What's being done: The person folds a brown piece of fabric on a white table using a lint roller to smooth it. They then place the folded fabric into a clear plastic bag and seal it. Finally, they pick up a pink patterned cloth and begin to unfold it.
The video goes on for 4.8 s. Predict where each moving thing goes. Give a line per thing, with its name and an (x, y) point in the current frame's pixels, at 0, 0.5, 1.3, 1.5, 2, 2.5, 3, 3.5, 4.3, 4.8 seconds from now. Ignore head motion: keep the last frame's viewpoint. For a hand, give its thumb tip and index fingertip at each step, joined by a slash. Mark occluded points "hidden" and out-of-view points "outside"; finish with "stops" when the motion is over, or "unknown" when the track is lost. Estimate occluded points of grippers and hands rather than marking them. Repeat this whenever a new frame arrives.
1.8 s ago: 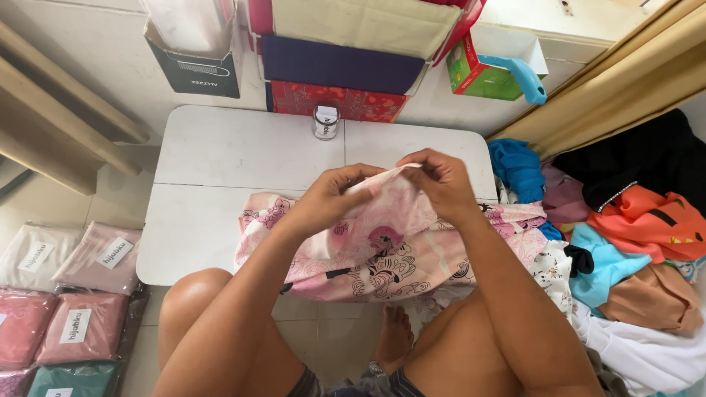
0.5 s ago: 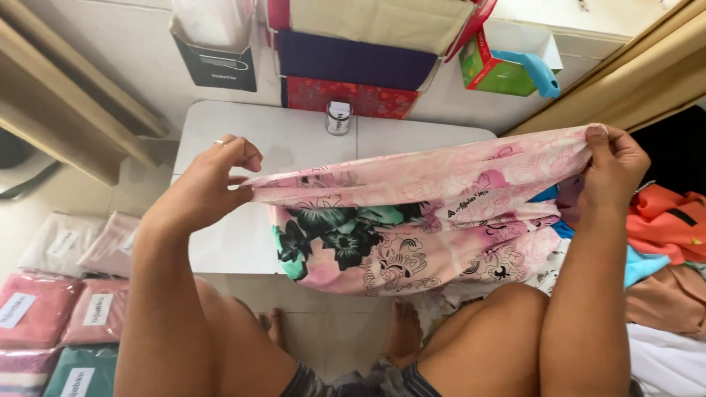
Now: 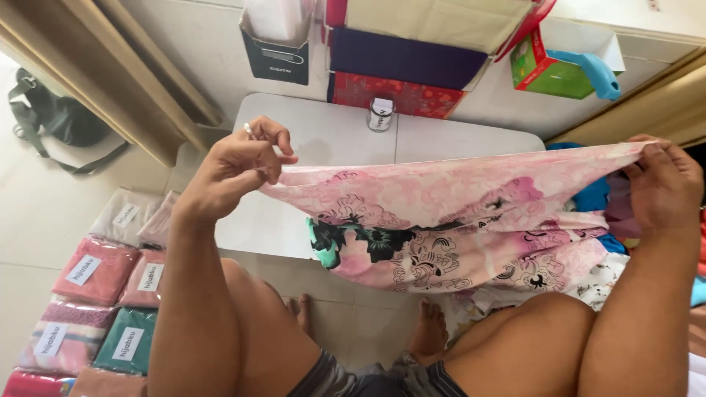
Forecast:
pink floral patterned cloth: (441, 221) (451, 216) (411, 200) (406, 195) (418, 233) (400, 225) (381, 215) (385, 209) (377, 222) (385, 223)
left hand: (261, 183)/(272, 188) (260, 174)/(247, 188) (200, 114)/(191, 102) (198, 108)/(189, 92) (427, 185)/(420, 149) (381, 141)/(386, 138) (240, 86)/(250, 94) (210, 85)/(218, 93) (92, 117)/(94, 107) (155, 115)/(158, 101)
right hand: (655, 150)/(647, 145) (653, 144)/(649, 142) (601, 143)/(598, 135) (610, 135)/(611, 126) (420, 164)/(418, 148) (406, 182)/(412, 156) (438, 207)/(432, 206) (454, 199)/(471, 193) (496, 201)/(507, 194) (537, 202)/(542, 195)

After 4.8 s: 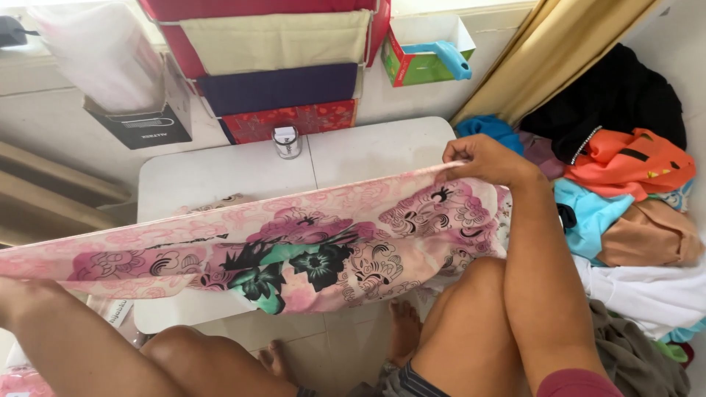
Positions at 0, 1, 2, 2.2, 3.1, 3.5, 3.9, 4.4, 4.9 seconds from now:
pink floral patterned cloth: (309, 243) (321, 246) (305, 238) (299, 240) (299, 247) (305, 245) (310, 243) (295, 237) (293, 230)
left hand: (33, 212)/(34, 196) (324, 188)/(322, 193) (239, 169)/(241, 174) (250, 178)/(251, 183) (249, 217)/(253, 212) (246, 228)/(250, 223) (234, 231)/(237, 225) (204, 182)/(201, 183) (164, 173)/(161, 167)
right hand: (441, 179)/(444, 171) (368, 200)/(366, 197) (370, 194)/(364, 197) (365, 200)/(361, 184) (361, 234)/(351, 237) (341, 201)/(328, 184) (346, 192)/(343, 190) (358, 203)/(365, 197) (390, 190)/(376, 183)

